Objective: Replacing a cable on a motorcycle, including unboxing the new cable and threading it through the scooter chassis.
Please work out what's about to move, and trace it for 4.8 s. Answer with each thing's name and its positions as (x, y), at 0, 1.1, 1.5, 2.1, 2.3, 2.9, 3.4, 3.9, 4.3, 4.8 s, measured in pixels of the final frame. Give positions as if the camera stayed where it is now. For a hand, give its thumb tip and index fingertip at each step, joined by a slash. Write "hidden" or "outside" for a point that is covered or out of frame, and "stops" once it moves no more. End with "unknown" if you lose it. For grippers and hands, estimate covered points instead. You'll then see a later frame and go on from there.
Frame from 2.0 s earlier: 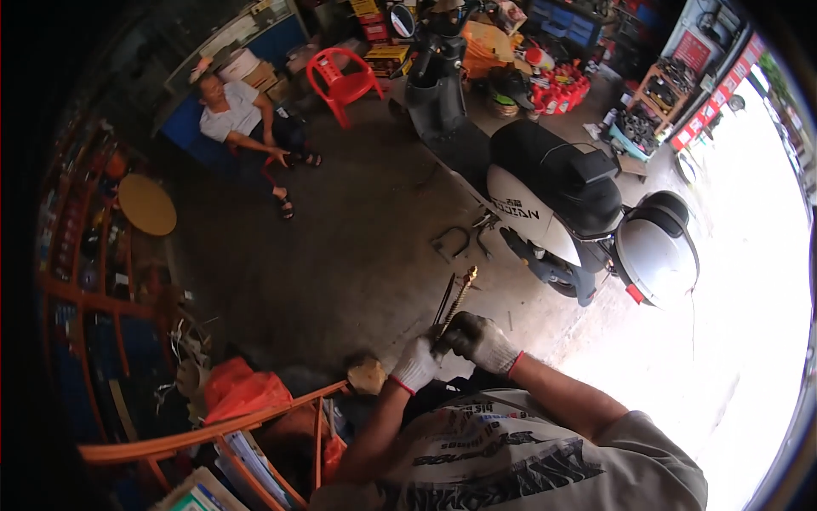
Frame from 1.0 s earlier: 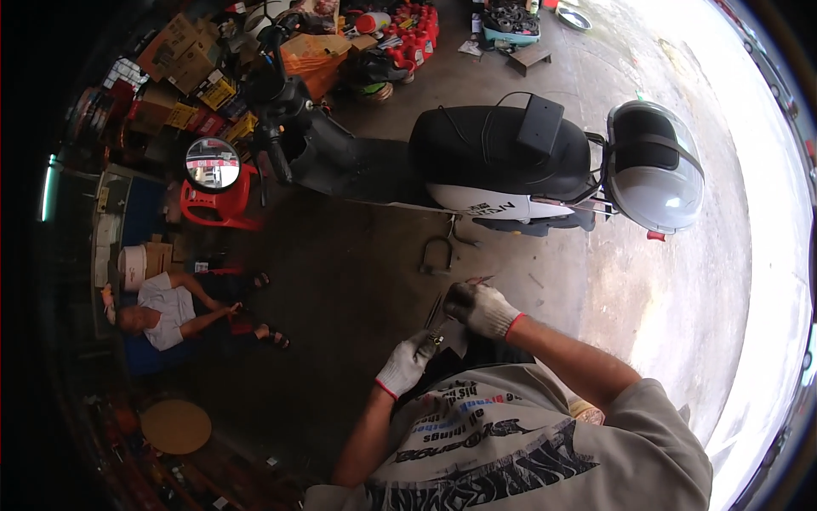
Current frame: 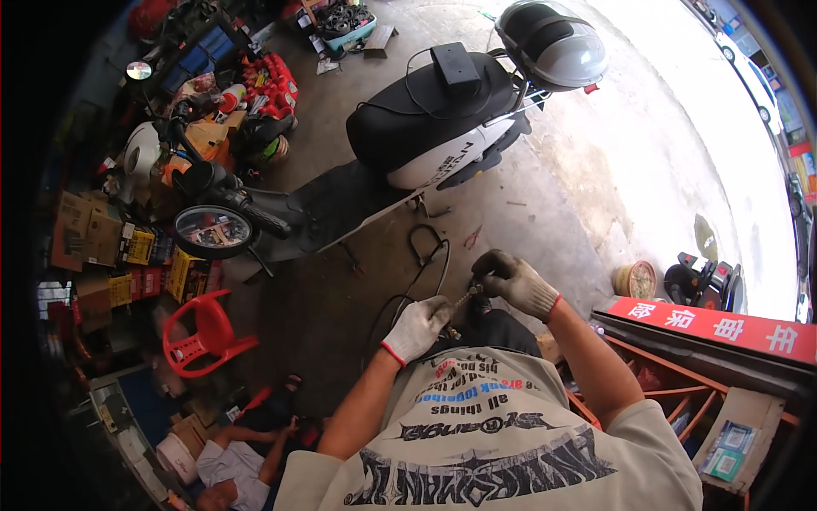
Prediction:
black control cable with metal ends: (430, 289) (451, 278) (452, 277) (451, 278) (451, 279) (455, 283) (471, 288) (445, 278) (435, 291) (421, 289)
metal coil spring: (460, 301) (481, 283) (484, 282) (484, 283) (485, 284) (492, 283) (498, 281) (549, 212) (506, 281) hidden
left hand: (451, 308)/(449, 311) (470, 290)/(465, 296) (471, 289)/(468, 296) (474, 290)/(470, 295) (476, 291)/(470, 294) (481, 292)/(475, 296) (479, 302)/(488, 304) (452, 297)/(457, 299) (440, 305)/(446, 307) (433, 295)/(433, 293)
right hand: (485, 284)/(480, 280) (505, 266)/(497, 258) (508, 267)/(499, 259) (510, 268)/(505, 263) (512, 266)/(505, 260) (496, 278)/(491, 276) (518, 255)/(516, 258) (572, 211)/(566, 214) (511, 280)/(508, 279) (474, 264)/(475, 263)

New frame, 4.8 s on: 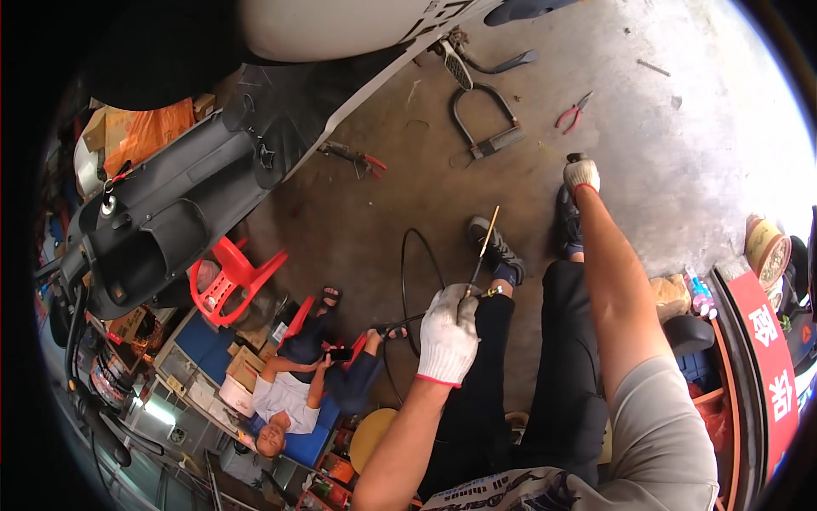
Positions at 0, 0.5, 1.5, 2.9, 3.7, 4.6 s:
black control cable with metal ends: (443, 284) (457, 310) (325, 508) outside hidden outside
left hand: (466, 302)/(468, 292) (491, 349)/(502, 338) outside (409, 494)/(429, 490) unknown
right hand: (569, 164)/(570, 158) (550, 274)/(543, 262) outside/(391, 502) unknown

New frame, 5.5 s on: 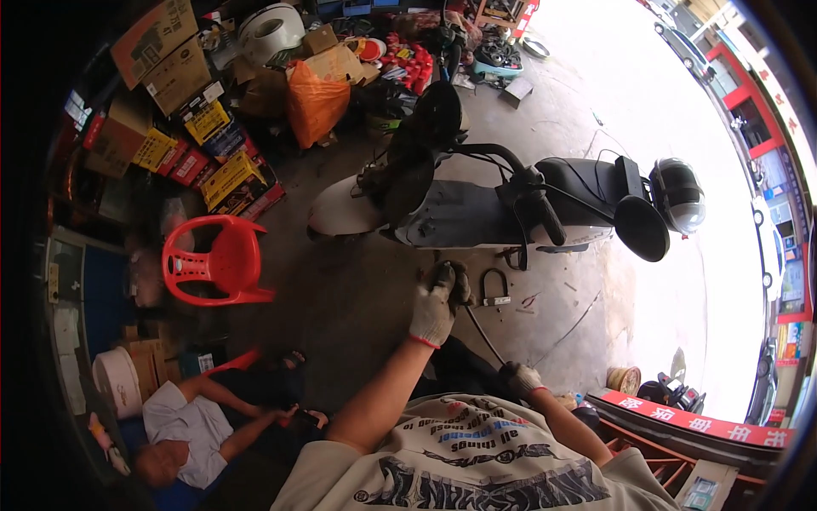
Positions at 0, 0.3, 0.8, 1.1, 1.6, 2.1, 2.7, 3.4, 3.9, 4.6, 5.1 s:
black control cable with metal ends: (485, 339) (470, 298) (476, 236) (472, 235) (480, 230) (491, 228) (489, 226) (493, 227) (489, 251) (471, 216) (454, 216)
left hand: (447, 267)/(459, 268) (460, 228)/(472, 237) (480, 221)/(483, 218) (474, 230)/(468, 225) (476, 227)/(476, 230) (488, 221)/(483, 225) (489, 221)/(483, 220) (495, 223)/(492, 218) (493, 229)/(495, 224) (480, 198)/(485, 195) (487, 182)/(496, 180)
right hand: (504, 373)/(504, 371) (478, 324)/(478, 320) (484, 244)/(480, 239) (481, 233)/(475, 230) (494, 227)/(481, 224) (488, 261)/(486, 257) (525, 250)/(513, 251) stops

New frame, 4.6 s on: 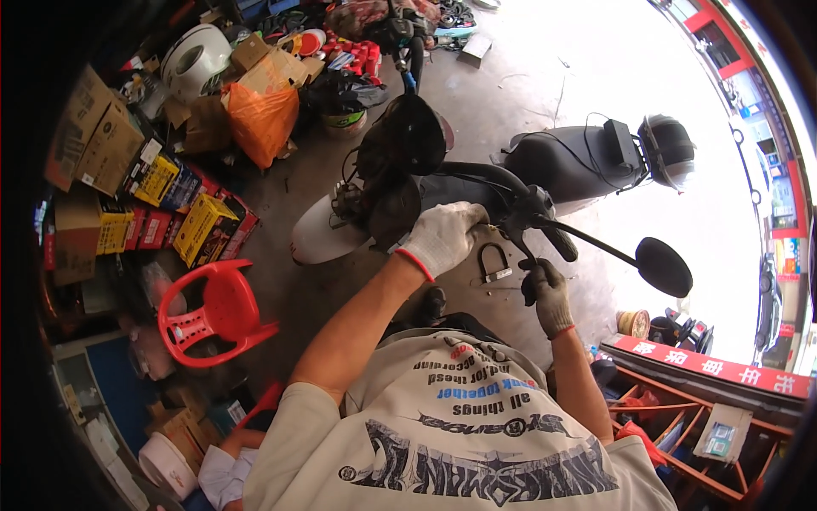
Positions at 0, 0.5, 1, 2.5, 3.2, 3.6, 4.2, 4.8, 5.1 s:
black control cable with metal ends: (472, 249) (455, 256) (467, 260) (467, 251) (486, 266) (475, 275) (430, 321) (406, 332) (468, 344)
left hand: (479, 227)/(483, 221) (484, 208)/(493, 201) (483, 215)/(488, 206) (479, 217)/(479, 203) (500, 245)/(491, 253) (475, 248)/(470, 261) (448, 247)/(445, 284) (212, 290)/(226, 310) (308, 293)/(321, 301)
right hand: (536, 264)/(523, 267) (532, 266)/(518, 266) (527, 270)/(516, 267) (528, 271)/(516, 267) (531, 266)/(515, 266) (532, 265)/(517, 266) (411, 335)/(407, 318) (531, 346)/(538, 344) (635, 348)/(637, 347)

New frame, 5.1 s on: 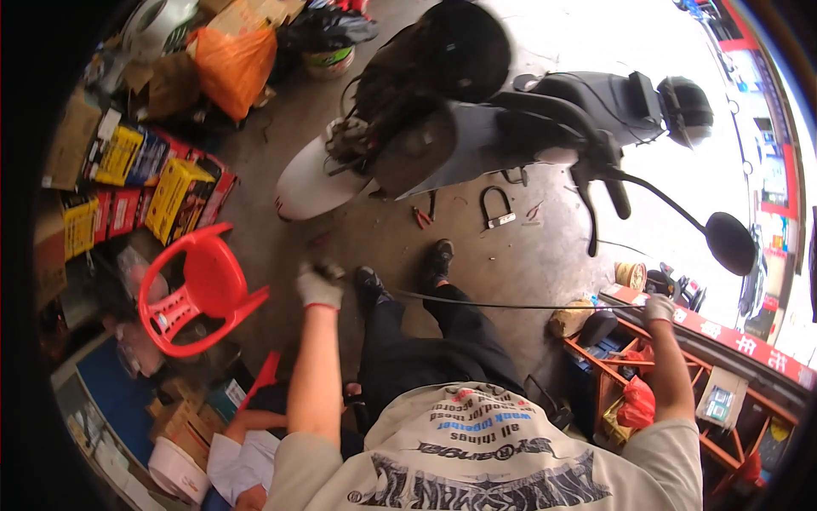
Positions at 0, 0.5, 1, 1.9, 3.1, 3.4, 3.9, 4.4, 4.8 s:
black control cable with metal ends: (492, 304) (495, 268) (430, 251) (437, 204) (424, 201) (426, 207) (414, 196) (427, 228) (448, 229)
left hand: (302, 257)/(317, 264) (361, 268)/(369, 264) (346, 242)/(351, 238) (411, 195)/(404, 188) (390, 184)/(397, 188) (392, 184)/(401, 184) (391, 187)/(400, 183) (403, 193)/(404, 188) (400, 193)/(405, 189)
right hand: (653, 308)/(654, 306) (637, 245)/(638, 245) (495, 243)/(496, 242) (458, 216)/(459, 216) (449, 213)/(448, 209) (450, 225)/(452, 226) (420, 215)/(421, 215) (407, 190)/(404, 184) (412, 190)/(411, 188)

